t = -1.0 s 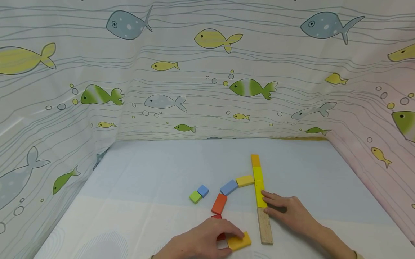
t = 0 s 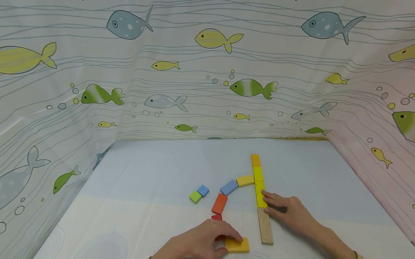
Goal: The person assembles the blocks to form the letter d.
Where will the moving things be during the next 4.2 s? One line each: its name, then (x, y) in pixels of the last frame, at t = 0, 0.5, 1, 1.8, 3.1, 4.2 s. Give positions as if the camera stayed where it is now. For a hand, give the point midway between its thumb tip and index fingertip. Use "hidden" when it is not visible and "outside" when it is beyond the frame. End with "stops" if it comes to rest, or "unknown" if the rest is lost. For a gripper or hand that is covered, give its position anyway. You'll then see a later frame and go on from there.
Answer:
small green square block: (195, 197) (195, 197) (195, 197) (195, 197) (195, 195) (219, 204)
left hand: (233, 248) (233, 248) (231, 242) (193, 194) (192, 197) (215, 206)

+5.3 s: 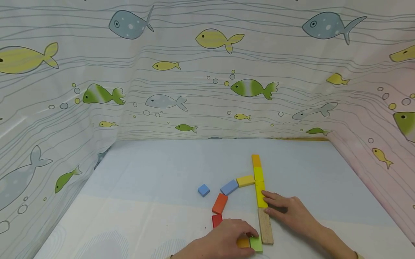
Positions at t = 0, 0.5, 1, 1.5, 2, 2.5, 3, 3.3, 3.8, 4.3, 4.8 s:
small blue square block: (204, 190) (204, 190) (204, 190) (204, 190) (204, 190) (204, 190) (204, 189) (204, 189) (204, 189) (204, 190) (226, 199)
left hand: (254, 247) (254, 249) (253, 250) (252, 250) (251, 248) (221, 202) (200, 189) (200, 189) (200, 190) (201, 190) (222, 199)

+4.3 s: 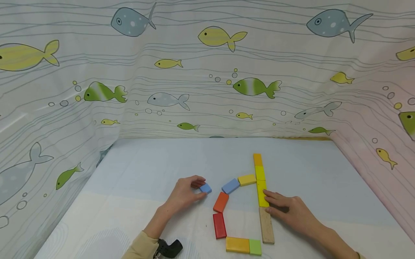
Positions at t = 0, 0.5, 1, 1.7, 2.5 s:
small blue square block: (206, 189) (227, 198) (256, 232) (271, 252) hidden
left hand: (202, 189) (223, 198) (254, 233) (269, 255) unknown

